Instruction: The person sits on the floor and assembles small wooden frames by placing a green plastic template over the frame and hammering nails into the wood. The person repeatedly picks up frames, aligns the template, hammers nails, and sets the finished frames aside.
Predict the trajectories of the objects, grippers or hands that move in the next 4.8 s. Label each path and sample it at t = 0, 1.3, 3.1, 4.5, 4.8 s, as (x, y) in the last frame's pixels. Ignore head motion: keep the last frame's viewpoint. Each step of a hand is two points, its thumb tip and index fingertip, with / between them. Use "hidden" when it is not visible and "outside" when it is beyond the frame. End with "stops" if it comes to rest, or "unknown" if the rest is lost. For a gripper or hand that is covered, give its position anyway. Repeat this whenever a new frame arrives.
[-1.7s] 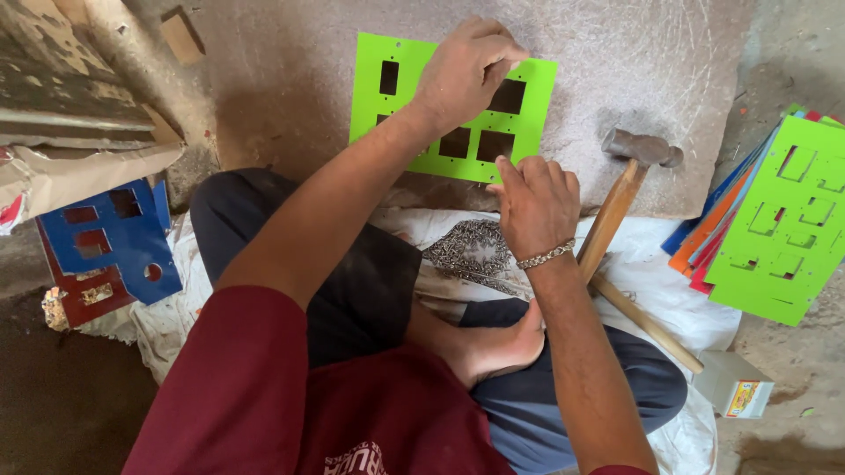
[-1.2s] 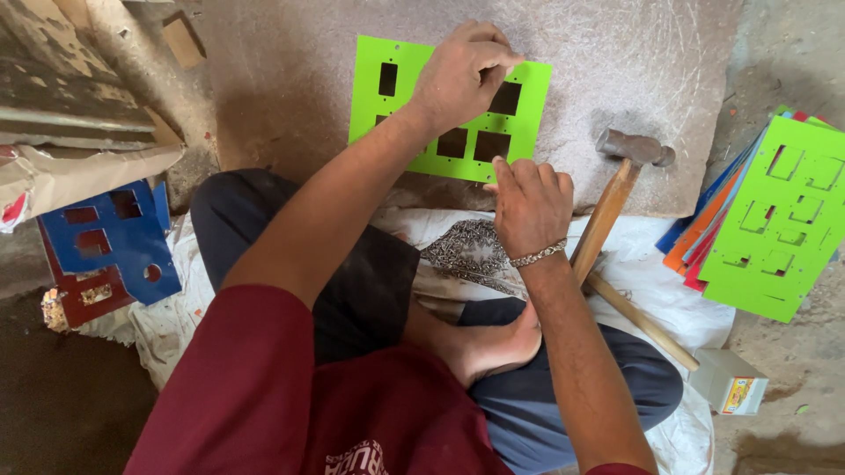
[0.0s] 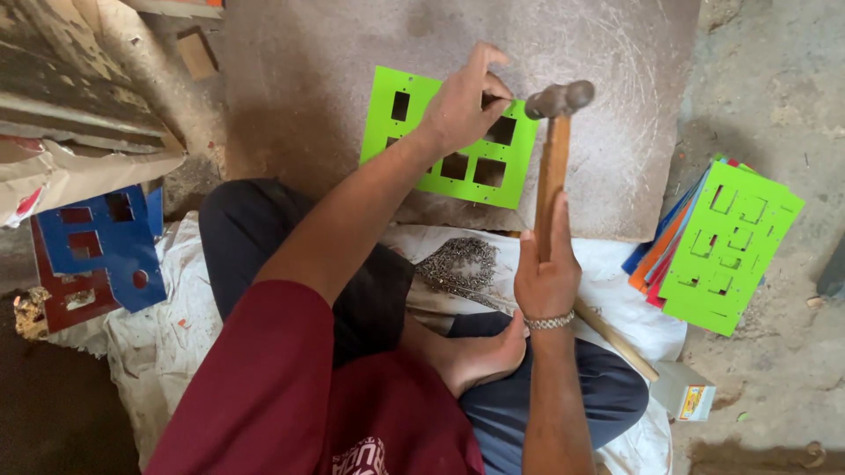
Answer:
wooden frame with green cut-out plate: (448, 137) (448, 137) (448, 137) (467, 117) (473, 121)
ball-peen hammer with brown wooden handle: (553, 172) (543, 163) (573, 244) (575, 232) (575, 232)
left hand: (504, 99)/(498, 59) (503, 101)/(498, 58) (489, 203)/(491, 189) (393, 102)/(394, 100) (421, 50)/(426, 43)
right hand: (529, 233)/(564, 194) (524, 230)/(554, 189) (538, 276)/(565, 253) (407, 172)/(404, 143) (410, 166)/(410, 137)

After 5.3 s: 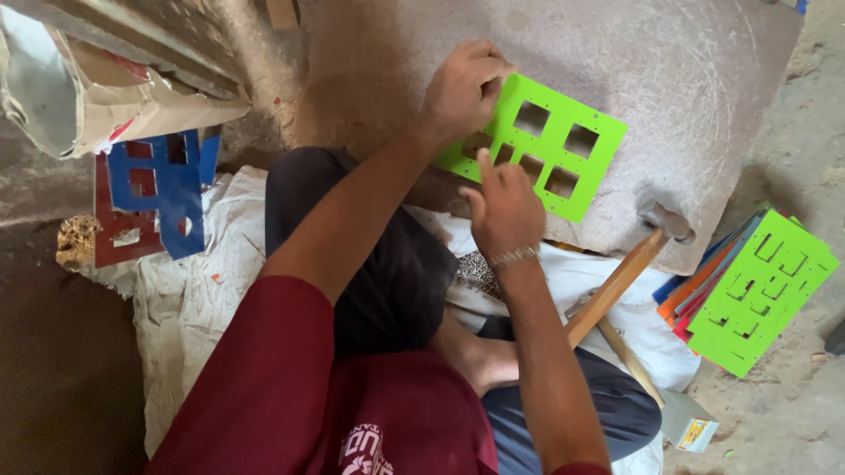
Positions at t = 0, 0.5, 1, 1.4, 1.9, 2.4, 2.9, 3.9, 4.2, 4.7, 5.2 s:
ball-peen hammer with brown wooden handle: (617, 281) (625, 286) (562, 183) (530, 134) (536, 147) (675, 142) (557, 180) (541, 165) (533, 141) (538, 136) (613, 126)
left hand: (502, 78)/(514, 69) (501, 77)/(509, 72) (496, 76)/(493, 26) (497, 74)/(485, 25) (496, 74)/(485, 28) (492, 75)/(482, 27) (495, 84)/(494, 75) (496, 79)/(503, 68) (497, 75)/(492, 41) (498, 75)/(487, 43) (491, 71)/(482, 40)
right hand: (464, 195)/(483, 157) (611, 300)/(608, 281) (532, 236)/(578, 199) (511, 197)/(544, 151) (515, 208)/(553, 163) (576, 219)/(647, 200) (518, 237)/(561, 203) (511, 221)/(549, 180) (512, 204)/(543, 159) (516, 199)/(548, 156) (557, 203)/(604, 163)

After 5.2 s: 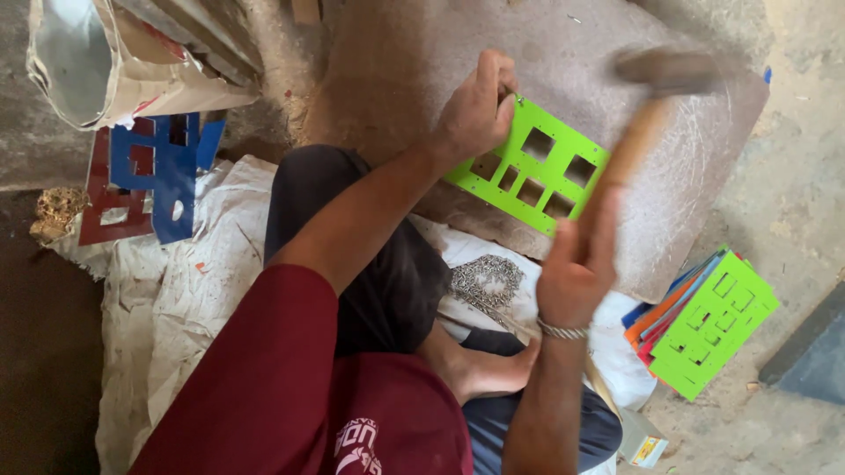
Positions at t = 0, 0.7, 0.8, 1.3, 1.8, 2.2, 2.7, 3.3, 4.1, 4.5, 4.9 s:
wooden frame with green cut-out plate: (532, 168) (532, 170) (527, 163) (529, 166) (594, 190) (578, 160) (592, 175) (599, 227) (607, 183) (565, 178) (567, 190)
ball-peen hammer with brown wooden handle: (627, 156) (557, 165) (543, 156) (579, 310) (587, 337) (591, 328) (588, 322) (695, 352) (599, 324) (589, 308) (587, 315)
left hand: (509, 96)/(506, 68) (500, 96)/(501, 79) (497, 97)/(500, 78) (468, 193)/(548, 127) (505, 247)/(536, 172) (576, 123)/(580, 110) (574, 137)/(594, 115) (561, 233)/(576, 188) (600, 169)/(595, 131) (584, 161)/(584, 106) (476, 341)/(473, 311)
right hand: (568, 220)/(614, 188) (533, 211)/(569, 173) (517, 220)/(547, 178) (539, 340)/(586, 318) (571, 347)/(602, 328) (576, 342)/(604, 321) (571, 336)/(599, 315) (620, 370)/(679, 378) (574, 335)/(615, 321) (574, 322)/(606, 300) (565, 327)/(601, 306)

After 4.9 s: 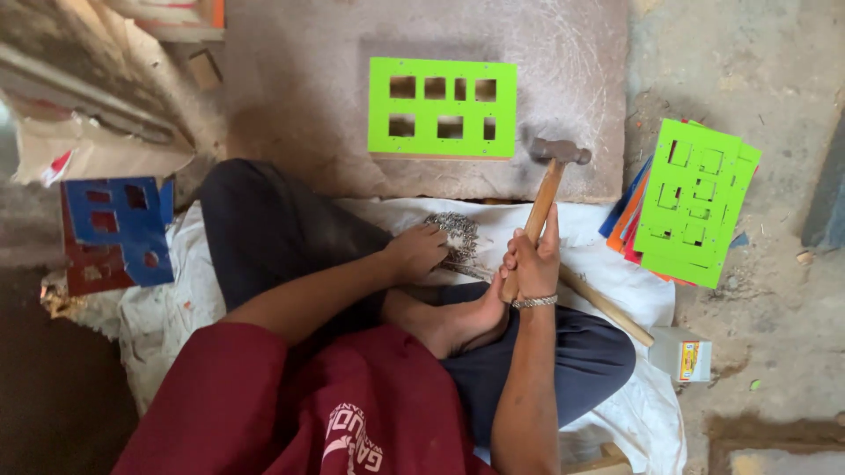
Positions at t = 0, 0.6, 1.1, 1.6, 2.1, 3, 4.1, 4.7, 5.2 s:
ball-peen hammer with brown wooden handle: (536, 218) (524, 215) (527, 213) (523, 213) (523, 211) (523, 137) (608, 81) (536, 98) (523, 222)
left hand: (449, 284)/(439, 259) (440, 278)/(434, 261) (456, 219)/(458, 215) (452, 71)/(458, 61) (466, 61)/(476, 54) (481, 86)/(478, 47) (474, 78)/(466, 36) (468, 73)/(463, 40) (495, 85)/(488, 55)
right hand: (515, 234)/(550, 206) (505, 239)/(538, 205) (508, 233)/(542, 199) (504, 232)/(537, 199) (506, 232)/(538, 200) (502, 191)/(527, 155) (548, 155)/(583, 118) (508, 154)/(534, 124) (511, 225)/(542, 202)

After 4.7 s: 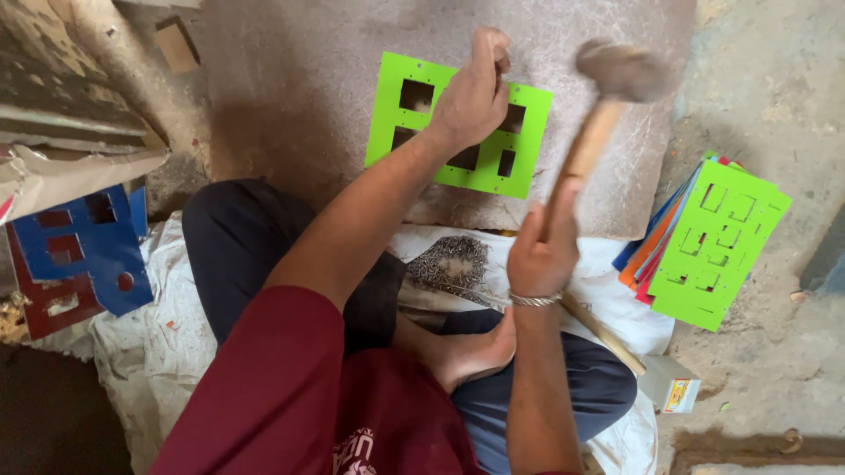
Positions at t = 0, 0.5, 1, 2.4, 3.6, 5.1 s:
wooden frame with green cut-out plate: (458, 124) (455, 128) (455, 128) (455, 128) (455, 128) (438, 117)
ball-peen hammer with brown wooden handle: (585, 145) (544, 271) (542, 277) (542, 258) (439, 111) (462, 146)
left hand: (497, 86)/(497, 48) (531, 113)/(530, 76) (434, 296)/(445, 287) (406, 64)/(409, 61) (408, 54)/(386, 9) (379, 45)/(368, 18)
right hand: (541, 206)/(578, 178) (531, 277)/(565, 248) (525, 279)/(536, 267) (528, 263)/(543, 244) (431, 178)/(452, 125) (440, 199)/(471, 148)

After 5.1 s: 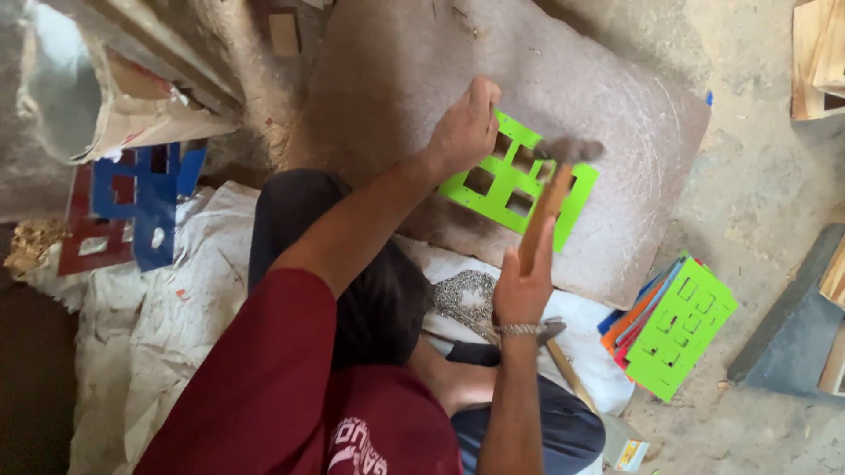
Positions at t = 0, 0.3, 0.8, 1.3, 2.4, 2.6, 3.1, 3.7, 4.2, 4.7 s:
wooden frame with green cut-out plate: (518, 179) (517, 206) (543, 250) (656, 67) (681, 175) (681, 175) (681, 175) (681, 175) (681, 175) hidden
ball-peen hammer with brown wooden handle: (548, 207) (564, 332) (563, 329) (559, 327) (579, 345) (606, 399) outside outside outside outside
left hand: (489, 113)/(492, 92) (472, 178)/(487, 173) (465, 255)/(483, 258) (601, 121)/(610, 103) (501, 300)/(513, 293) (532, 297)/(549, 285) (588, 250)/(603, 240) (512, 225)/(526, 210) (537, 200)/(554, 183) (597, 232)/(601, 207)
right hand: (514, 245)/(558, 211) (547, 343)/(586, 322) (552, 346)/(579, 322) (549, 341)/(575, 320) (548, 359)/(555, 357) (569, 408)/(586, 401) outside (566, 470)/outside outside outside

